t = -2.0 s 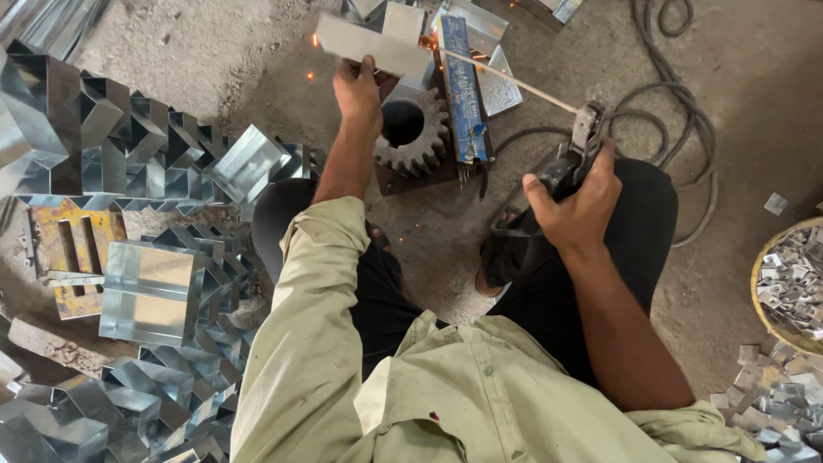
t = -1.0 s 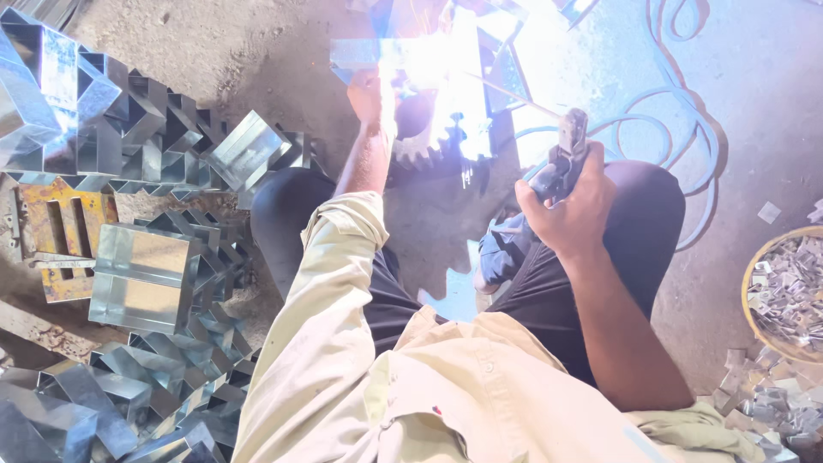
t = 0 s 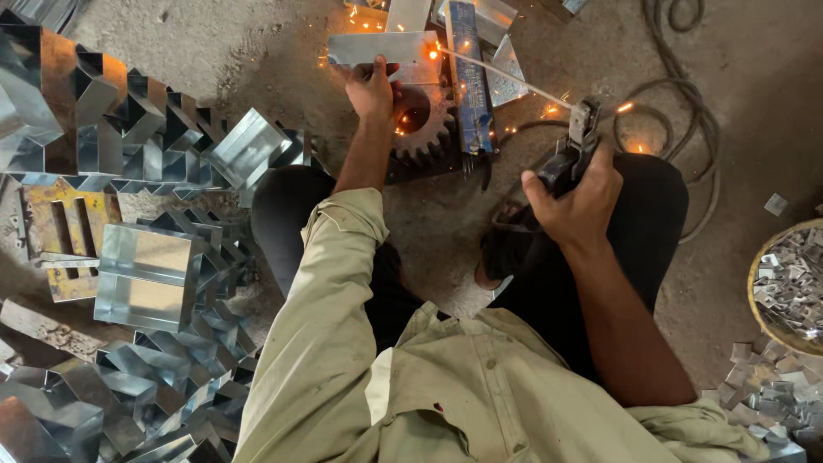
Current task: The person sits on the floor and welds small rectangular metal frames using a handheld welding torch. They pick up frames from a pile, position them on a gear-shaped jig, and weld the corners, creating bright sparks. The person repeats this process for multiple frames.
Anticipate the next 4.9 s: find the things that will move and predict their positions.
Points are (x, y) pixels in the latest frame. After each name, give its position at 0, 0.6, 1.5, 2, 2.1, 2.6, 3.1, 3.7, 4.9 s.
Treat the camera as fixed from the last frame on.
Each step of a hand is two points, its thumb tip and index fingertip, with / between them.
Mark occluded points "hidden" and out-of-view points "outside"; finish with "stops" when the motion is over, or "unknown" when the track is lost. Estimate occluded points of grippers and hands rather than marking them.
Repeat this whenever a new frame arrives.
welding electrode holder with rod: (575, 147) (570, 145) (601, 149) (598, 156) (599, 152) (573, 158) (575, 158) (581, 152) (585, 152)
rectangular sheet-metal frame: (382, 55) (382, 53) (398, 85) (392, 82) (388, 85) (390, 81) (396, 80) (401, 74) (393, 50)
left hand: (379, 55)/(385, 65) (380, 56)/(387, 65) (401, 60)/(404, 56) (393, 95)/(402, 82) (387, 79)/(398, 66) (386, 65)/(390, 40) (349, 28)/(362, 4) (354, 27)/outside (390, 52)/(384, 48)
right hand: (527, 171)/(572, 136) (528, 169)/(565, 152) (550, 160)/(596, 145) (549, 171)/(597, 143) (548, 171)/(596, 141) (527, 179)/(574, 149) (530, 180)/(572, 156) (536, 175)/(575, 155) (539, 172)/(587, 143)

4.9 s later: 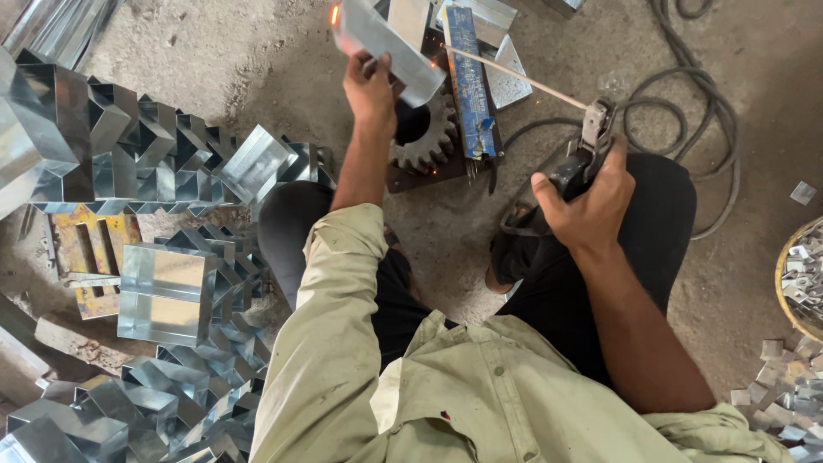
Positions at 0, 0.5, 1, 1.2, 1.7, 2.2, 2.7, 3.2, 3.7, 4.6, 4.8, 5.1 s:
welding electrode holder with rod: (585, 150) (571, 150) (555, 146) (567, 150) (562, 149) (567, 144) (593, 139) (670, 137) (670, 134) (632, 97) (628, 110) (605, 137)
rectangular sheet-metal frame: (388, 53) (384, 61) (386, 56) (384, 64) (385, 61) (385, 61) (380, 60) (364, 80) hidden hidden hidden hidden
rectangular sheet-metal frame: (167, 270) (167, 270) (167, 270) (167, 270) (167, 270) (167, 270) (167, 270) (167, 270) (167, 270) (146, 323) (155, 298) (183, 292)
left hand: (385, 56)/(379, 52) (381, 66)/(379, 69) (383, 68)/(380, 69) (382, 66)/(382, 72) (383, 64)/(383, 72) (383, 66)/(382, 68) (380, 64)/(381, 67) (361, 29)/(351, 31) (262, 60)/(223, 26) (237, 256)/(199, 262) (228, 243)/(199, 254) (218, 266)/(205, 267)
right hand: (538, 173)/(586, 141) (525, 175)/(572, 145) (516, 176)/(559, 144) (518, 174)/(567, 144) (518, 176)/(567, 143) (523, 171)/(564, 139) (541, 164)/(590, 138) (614, 147)/(663, 120) (634, 134)/(659, 114) (604, 99)/(620, 82) (586, 120)/(622, 96) (560, 143)/(597, 123)

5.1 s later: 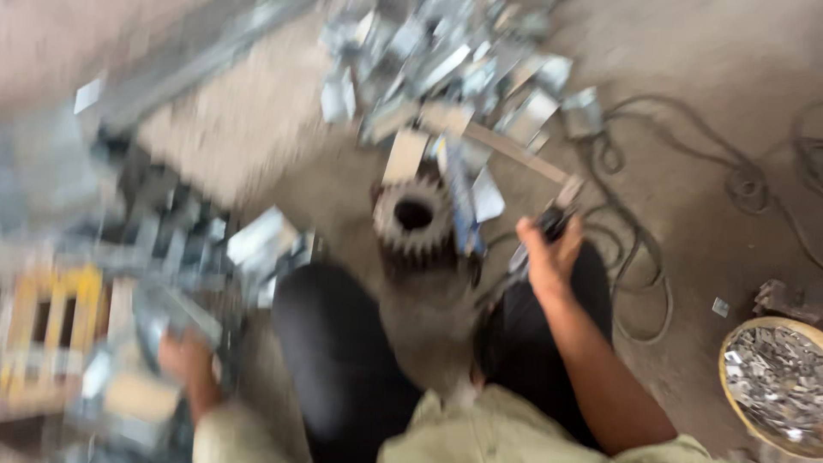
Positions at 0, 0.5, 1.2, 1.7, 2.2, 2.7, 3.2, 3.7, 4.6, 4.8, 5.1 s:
welding electrode holder with rod: (554, 220) (536, 230) (524, 239) (523, 237) (522, 236) (521, 236) (523, 237) (520, 235) (520, 233) (521, 231) (544, 233)
rectangular sheet-metal frame: (174, 322) (288, 192) (391, 180) (389, 180) (396, 185) stops
left hand: (189, 326)/(175, 327) (304, 214)/(262, 196) (389, 201)/(384, 175) (384, 203)/(381, 166) (363, 179)/(361, 150) (357, 174)/(358, 149) (358, 174)/(361, 151) (357, 175)/(360, 152) (364, 172)/(364, 151) (362, 173)/(362, 149) (364, 171)/(354, 134)
right hand: (524, 221)/(548, 211) (505, 234)/(533, 227) (490, 250)/(527, 223) (491, 251)/(526, 217) (491, 252)/(524, 214) (492, 252)/(527, 214) (491, 252)/(524, 216) (490, 250)/(523, 214) (491, 250)/(519, 220) (494, 249)/(521, 219) (509, 245)/(539, 229)

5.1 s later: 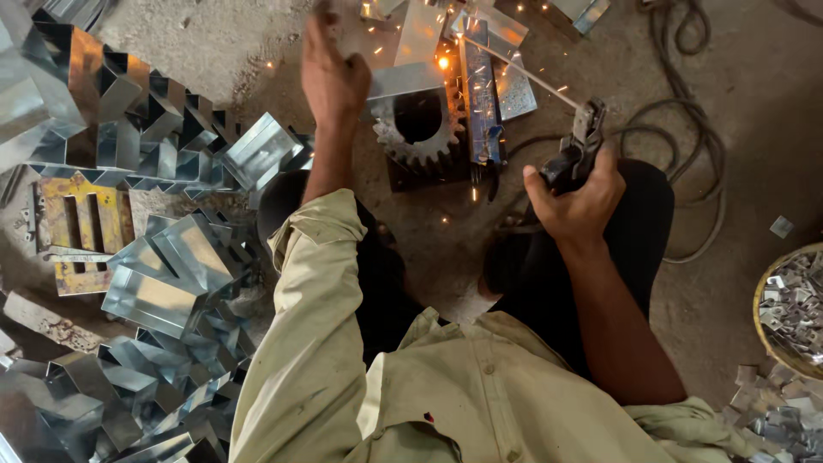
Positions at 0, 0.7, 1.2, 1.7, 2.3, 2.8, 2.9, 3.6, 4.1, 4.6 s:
welding electrode holder with rod: (577, 149) (571, 163) (556, 165) (555, 162) (556, 162) (559, 160) (559, 158) (596, 152) (586, 152) (576, 161)
rectangular sheet-metal frame: (395, 82) (401, 64) (396, 66) (399, 64) (397, 66) (399, 63) (398, 61) (415, 96) (404, 95) (402, 88)
left hand: (349, 61)/(328, 7) (398, 69)/(395, 63) (390, 71)/(396, 71) (393, 70)/(399, 70) (391, 69)/(399, 73) (394, 67)/(396, 73) (394, 67)/(399, 71) (421, 86)/(426, 90) (408, 82)/(418, 73) (407, 74)/(419, 72)
right hand: (529, 165)/(572, 143) (528, 180)/(581, 139) (513, 186)/(569, 135) (516, 185)/(555, 150) (514, 183)/(564, 137) (516, 180)/(556, 143) (517, 180)/(556, 144) (546, 169)/(594, 139) (538, 171)/(588, 140) (532, 178)/(582, 137)

